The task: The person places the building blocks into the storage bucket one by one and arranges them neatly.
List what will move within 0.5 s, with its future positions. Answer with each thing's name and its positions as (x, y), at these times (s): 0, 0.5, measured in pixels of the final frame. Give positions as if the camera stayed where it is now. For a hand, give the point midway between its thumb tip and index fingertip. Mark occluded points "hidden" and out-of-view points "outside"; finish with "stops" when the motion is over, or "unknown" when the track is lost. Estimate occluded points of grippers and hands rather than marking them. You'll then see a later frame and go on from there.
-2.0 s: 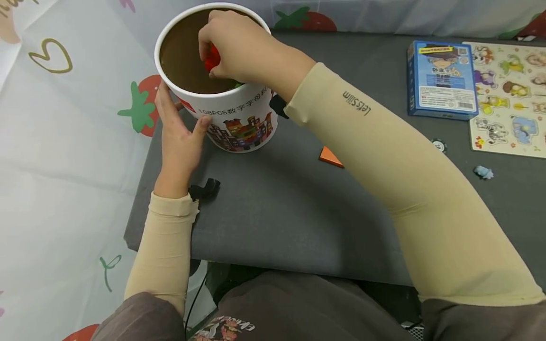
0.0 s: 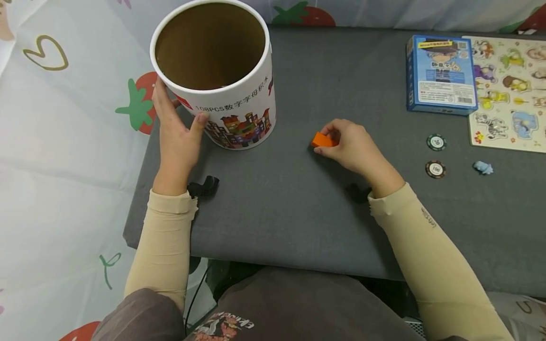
orange rectangular block: (323, 141) (309, 99)
right hand: (313, 146) (295, 102)

